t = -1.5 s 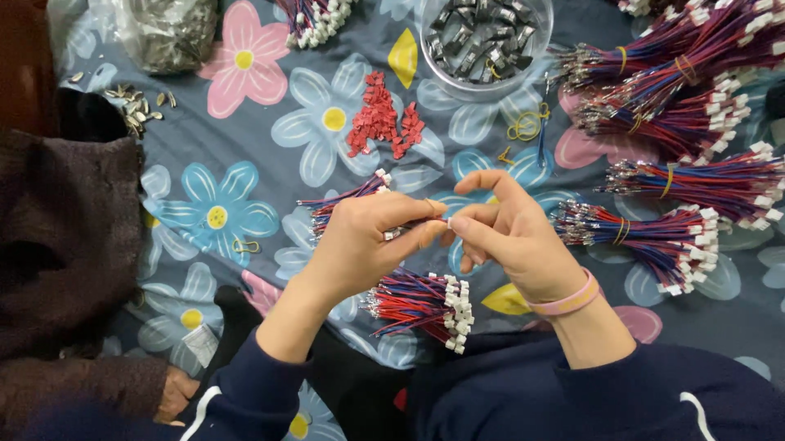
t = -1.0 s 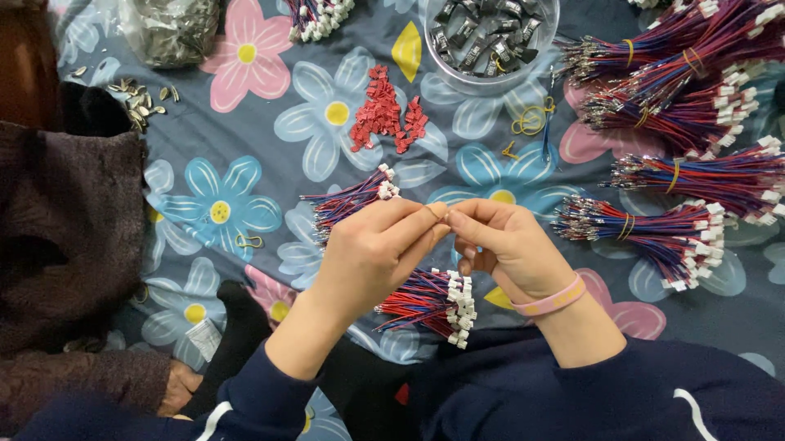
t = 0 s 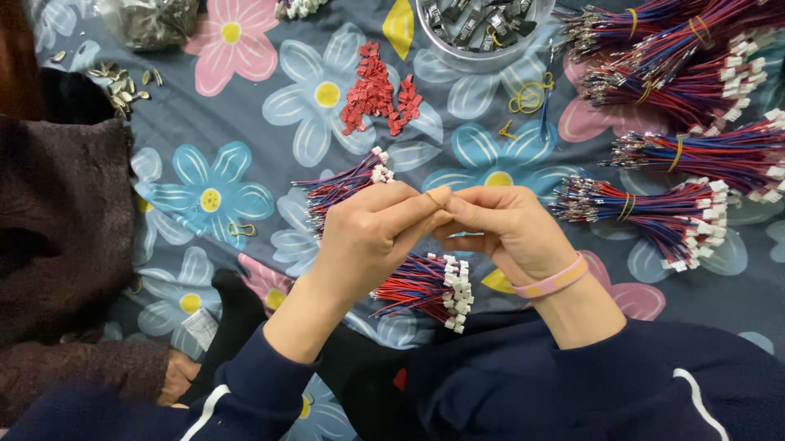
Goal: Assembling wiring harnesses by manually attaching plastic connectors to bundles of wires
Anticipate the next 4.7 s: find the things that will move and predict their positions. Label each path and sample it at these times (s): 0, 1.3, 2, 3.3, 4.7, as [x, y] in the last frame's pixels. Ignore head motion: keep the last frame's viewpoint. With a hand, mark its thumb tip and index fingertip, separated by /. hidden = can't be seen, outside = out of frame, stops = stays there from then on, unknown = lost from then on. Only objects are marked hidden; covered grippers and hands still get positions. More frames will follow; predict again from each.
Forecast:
red and blue wire with white connector: hidden [416, 247] [412, 198] [413, 215] [359, 177]
left hand: [439, 213]/[439, 210] [403, 120]/[397, 118] [437, 203]/[438, 193] [417, 210]/[429, 206] [362, 193]/[372, 181]
right hand: [449, 205]/[434, 211] [432, 219]/[427, 223] [443, 196]/[441, 195] [434, 212]/[426, 209] [424, 312]/[427, 296]

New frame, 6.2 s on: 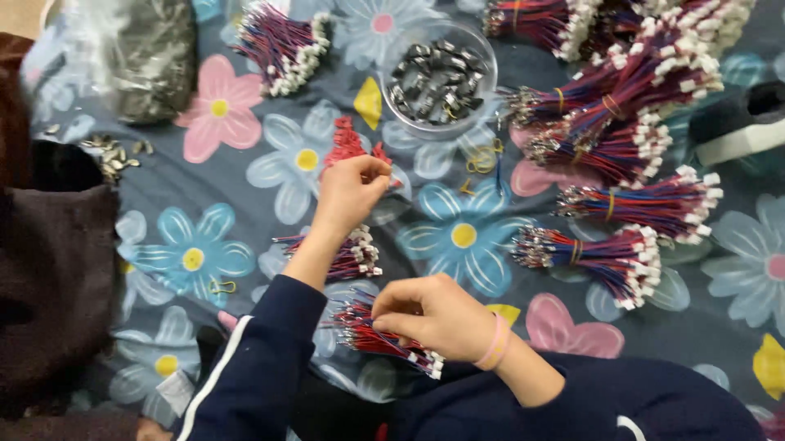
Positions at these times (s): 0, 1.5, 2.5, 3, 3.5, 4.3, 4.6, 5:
red and blue wire with white connector: hidden [383, 297] [375, 260] [378, 266] [375, 274] [344, 252] hidden hidden
small red plastic clip: hidden [379, 147] [400, 252] hidden hidden hidden hidden hidden
left hand: [388, 180]/[391, 170] [370, 155]/[376, 144] [403, 266]/[398, 249] [396, 270]/[395, 265] [388, 267]/[399, 266] [359, 253]/[363, 242] [341, 237]/[346, 229] [316, 195]/[316, 195]
right hand: [378, 325]/[370, 320] [399, 263]/[392, 267] [406, 253]/[399, 249] [405, 265]/[401, 265] [401, 258]/[397, 260] [401, 296]/[413, 294] [413, 324]/[430, 317] [405, 307]/[402, 312]

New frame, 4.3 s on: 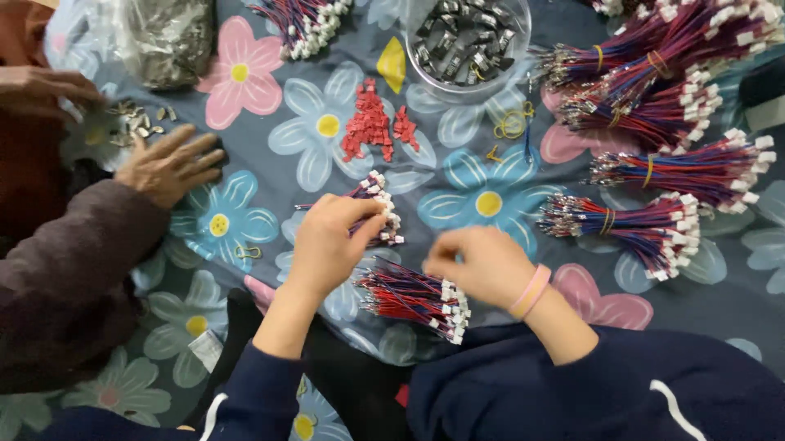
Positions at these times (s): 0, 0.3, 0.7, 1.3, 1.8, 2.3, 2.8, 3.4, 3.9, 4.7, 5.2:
red and blue wire with white connector: hidden hidden hidden [388, 260] [410, 229] [390, 230] [403, 231] [414, 236] [357, 206] hidden hidden
left hand: [379, 221]/[383, 210] [360, 205]/[365, 198] [335, 163]/[334, 164] [328, 163]/[342, 156] [413, 228]/[426, 216] [417, 231]/[415, 218] [414, 227]/[420, 222] [434, 236]/[433, 239] [372, 209]/[375, 193] [343, 141]/[345, 148] [403, 192]/[405, 179]
right hand: [421, 266]/[432, 264] [432, 294]/[449, 288] [424, 277]/[421, 282] [425, 236]/[415, 237] [439, 215]/[427, 214] [423, 229]/[424, 208] [429, 218]/[425, 219] [432, 224]/[434, 234] [408, 291]/[425, 259] [425, 269]/[429, 276] [434, 252]/[429, 254]

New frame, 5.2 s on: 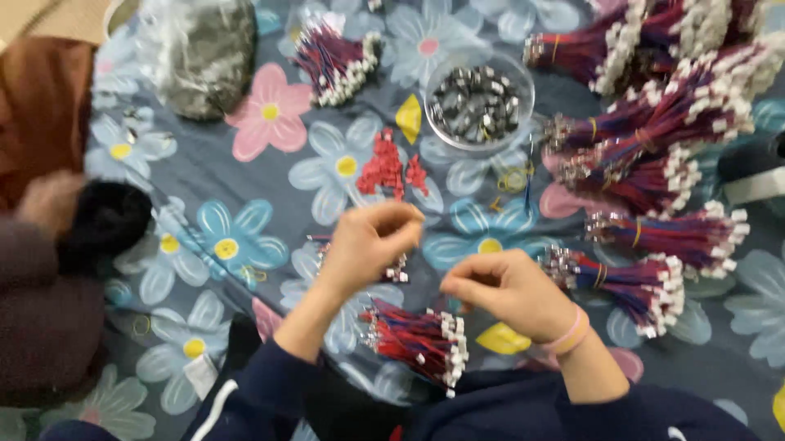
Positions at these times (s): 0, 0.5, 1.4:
red and blue wire with white connector: [435, 301] [417, 258] [430, 259]
left hand: [420, 229]/[423, 217] [447, 264]/[444, 249] [449, 254]/[455, 246]
right hand: [445, 287]/[440, 289] [452, 272]/[447, 255] [455, 251]/[447, 257]

